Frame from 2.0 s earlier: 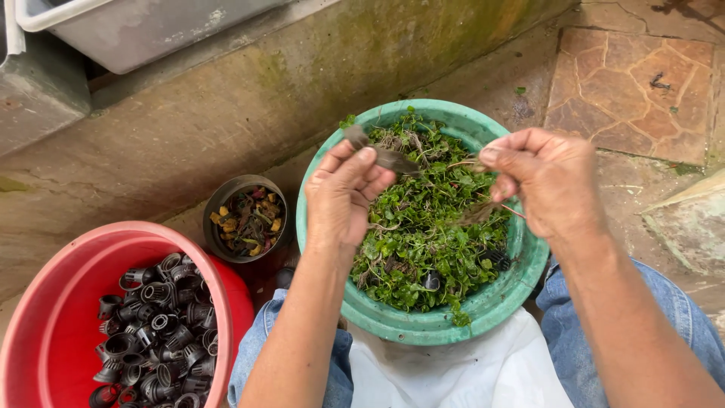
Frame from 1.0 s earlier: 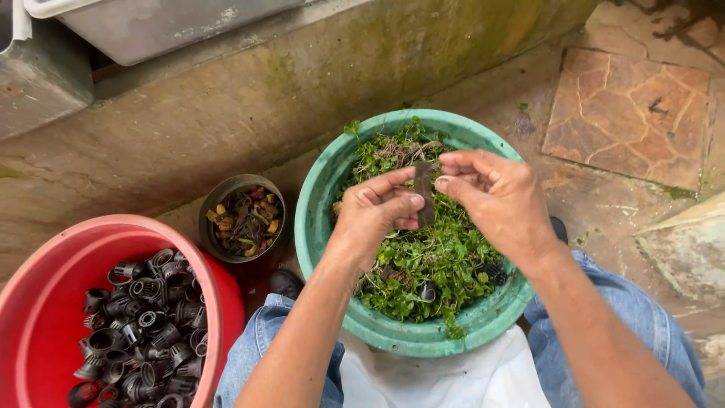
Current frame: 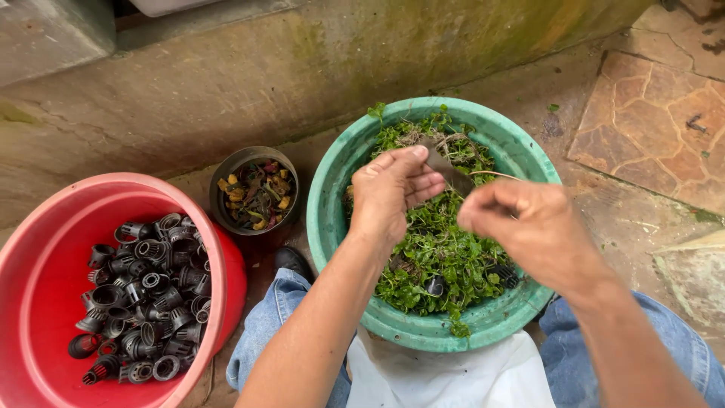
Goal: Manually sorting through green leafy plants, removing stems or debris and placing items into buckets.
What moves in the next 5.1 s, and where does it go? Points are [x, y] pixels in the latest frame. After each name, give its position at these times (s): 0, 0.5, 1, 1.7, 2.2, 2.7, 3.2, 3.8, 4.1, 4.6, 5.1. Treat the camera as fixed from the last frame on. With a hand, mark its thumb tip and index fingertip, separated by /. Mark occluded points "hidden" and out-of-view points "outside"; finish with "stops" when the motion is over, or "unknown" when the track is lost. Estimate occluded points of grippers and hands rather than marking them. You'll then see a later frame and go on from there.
wide dark fabric strip: [446, 169] [449, 177] [493, 199] [475, 192] [483, 204] [477, 215] [468, 177] [427, 150] [456, 163] [467, 167] [455, 168]
left hand: [424, 153]/[428, 155] [433, 165]/[430, 163] [470, 185]/[471, 167] [465, 180]/[472, 177] [477, 197]/[481, 194] [475, 204]/[480, 199] [457, 170]/[450, 162] [404, 139]/[404, 136] [434, 153]/[435, 145] [467, 184]/[439, 128] [450, 171]/[424, 126]
right hand: [470, 220]/[466, 219] [463, 228]/[468, 209] [506, 186]/[497, 168] [489, 197]/[486, 185] [541, 165]/[536, 148] [529, 163]/[529, 157] [471, 224]/[480, 215] [492, 223]/[490, 217] [486, 198]/[491, 184] [497, 198]/[498, 193] [525, 175]/[520, 175]

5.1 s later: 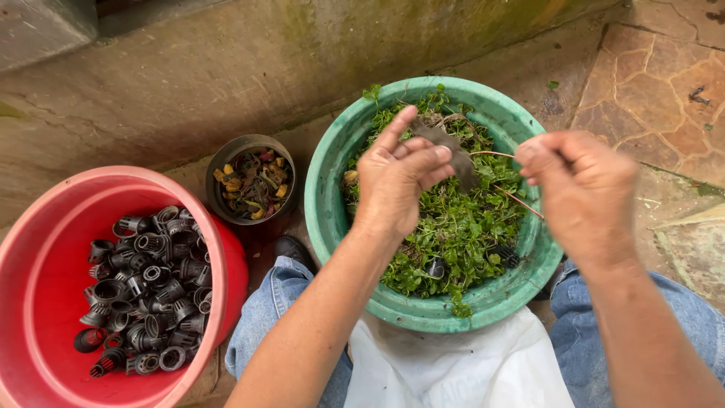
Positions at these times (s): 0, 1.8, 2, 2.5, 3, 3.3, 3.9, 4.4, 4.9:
wide dark fabric strip: [450, 150] [202, 173] [205, 150] [227, 166] hidden hidden hidden hidden hidden
narrow dark fabric strip: hidden hidden hidden hidden hidden hidden hidden [468, 195] [467, 177]
left hand: [444, 154]/[416, 108] [193, 169]/[169, 136] [190, 149]/[182, 132] [211, 152]/[204, 142] [244, 126]/[247, 139] [315, 150]/[302, 131] [358, 146]/[343, 136] [453, 220]/[458, 206] [456, 164]/[466, 153]

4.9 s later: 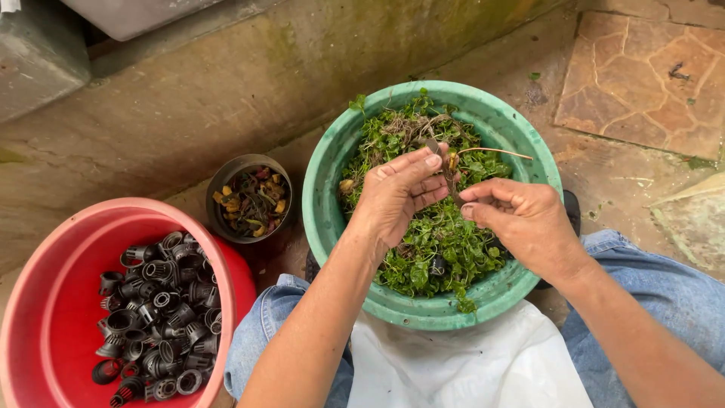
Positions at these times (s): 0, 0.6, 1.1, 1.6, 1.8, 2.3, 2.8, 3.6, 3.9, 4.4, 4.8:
narrow dark fabric strip: [445, 171] [428, 165] [428, 169] [435, 190] [436, 190] [408, 176] [452, 220] [452, 189] [464, 193] [457, 184] [460, 194]
small yellow plant scrap: [453, 162] [468, 174] [483, 186] [472, 211] [471, 212] hidden hidden hidden hidden hidden hidden
left hand: [433, 160]/[442, 148] [425, 166]/[433, 153] [418, 163]/[425, 134] [440, 207]/[444, 155] [446, 206]/[451, 160] [408, 164]/[404, 136] [455, 191]/[472, 187] [444, 169]/[456, 162] [455, 194]/[457, 195] [434, 174]/[438, 177] [450, 184]/[451, 185]
right hand: [469, 213]/[463, 199] [463, 197]/[462, 181] [484, 199]/[474, 178] [485, 225]/[472, 196] [479, 234]/[475, 193] [484, 307]/[479, 302] [471, 190]/[468, 165] [459, 210]/[462, 194] [475, 193]/[476, 190] [518, 168]/[506, 163] [469, 200]/[470, 189]

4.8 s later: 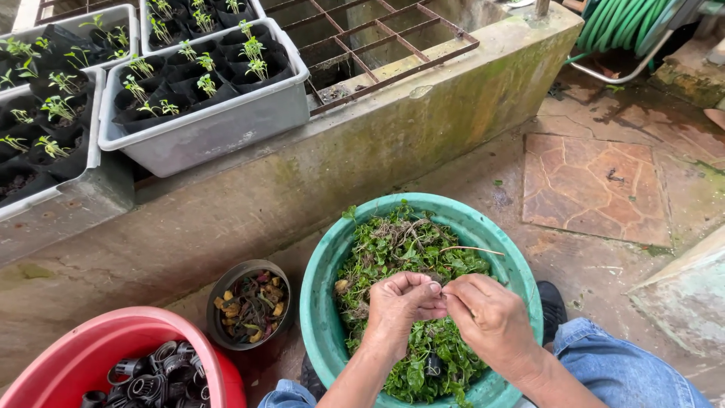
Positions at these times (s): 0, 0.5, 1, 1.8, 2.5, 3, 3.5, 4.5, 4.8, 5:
left hand: [433, 283]/[434, 283] [425, 278]/[422, 276] [419, 280]/[414, 275] [432, 291]/[435, 282] [432, 289]/[432, 290] [429, 286]/[430, 286] [441, 298]/[443, 298] [424, 286]/[424, 277] [421, 281]/[422, 272] [432, 289]/[431, 278]
right hand: [450, 298]/[450, 289] [449, 299]/[450, 290] [464, 292]/[455, 283] [455, 291]/[451, 286] [476, 279]/[469, 274] [460, 301]/[452, 303] [455, 295]/[455, 295] [459, 313]/[460, 317] [465, 298]/[456, 290] [448, 304]/[448, 296]

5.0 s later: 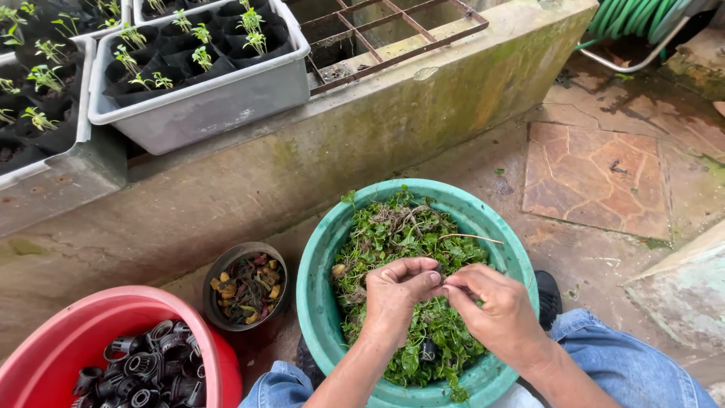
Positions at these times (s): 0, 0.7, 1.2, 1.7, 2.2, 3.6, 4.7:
narrow dark fabric strip: [441, 282] [403, 267] [281, 268] hidden hidden hidden hidden
clump of leafy plants with tangled roots: hidden hidden hidden hidden [376, 324] [445, 238] [464, 306]
left hand: [434, 275]/[433, 263] [385, 252]/[384, 241] [270, 263]/[264, 249] [227, 250]/[228, 250] [328, 247]/[327, 238] [418, 275]/[415, 255] [432, 313]/[427, 305]
right hand: [450, 290]/[450, 282] [434, 261]/[427, 252] [294, 263]/[294, 263] [403, 301]/[403, 302] [390, 359]/[369, 311] [464, 231]/[456, 224] [482, 296]/[474, 294]

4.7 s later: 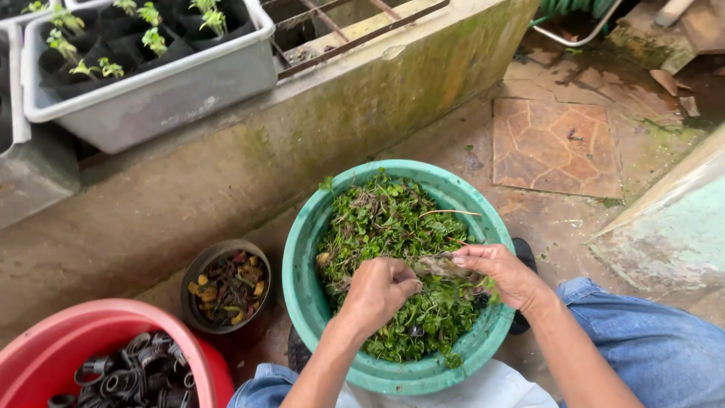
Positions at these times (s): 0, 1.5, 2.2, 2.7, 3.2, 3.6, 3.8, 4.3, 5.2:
clump of leafy plants with tangled roots: [444, 272] [441, 262] [431, 249] [422, 259] [415, 206] [400, 198] [388, 196] stops
thin curved pale stem: [451, 211] [451, 211] [451, 211] [451, 211] [451, 211] [451, 211] [451, 211] [432, 205] hidden
left hand: [414, 284]/[409, 277] [409, 249]/[410, 250] [383, 238]/[382, 237] [388, 234]/[390, 234] [341, 219]/[343, 219] [334, 226]/[335, 225] [336, 226]/[337, 224] [343, 225]/[341, 223] [377, 244]/[377, 242]
right hand: [461, 263]/[454, 262] [465, 260]/[449, 252] [457, 257]/[449, 249] [427, 264]/[418, 259] [426, 206]/[427, 211] [410, 191]/[405, 185] [430, 250]/[442, 247] [432, 198]/[428, 203] [445, 207]/[414, 201]

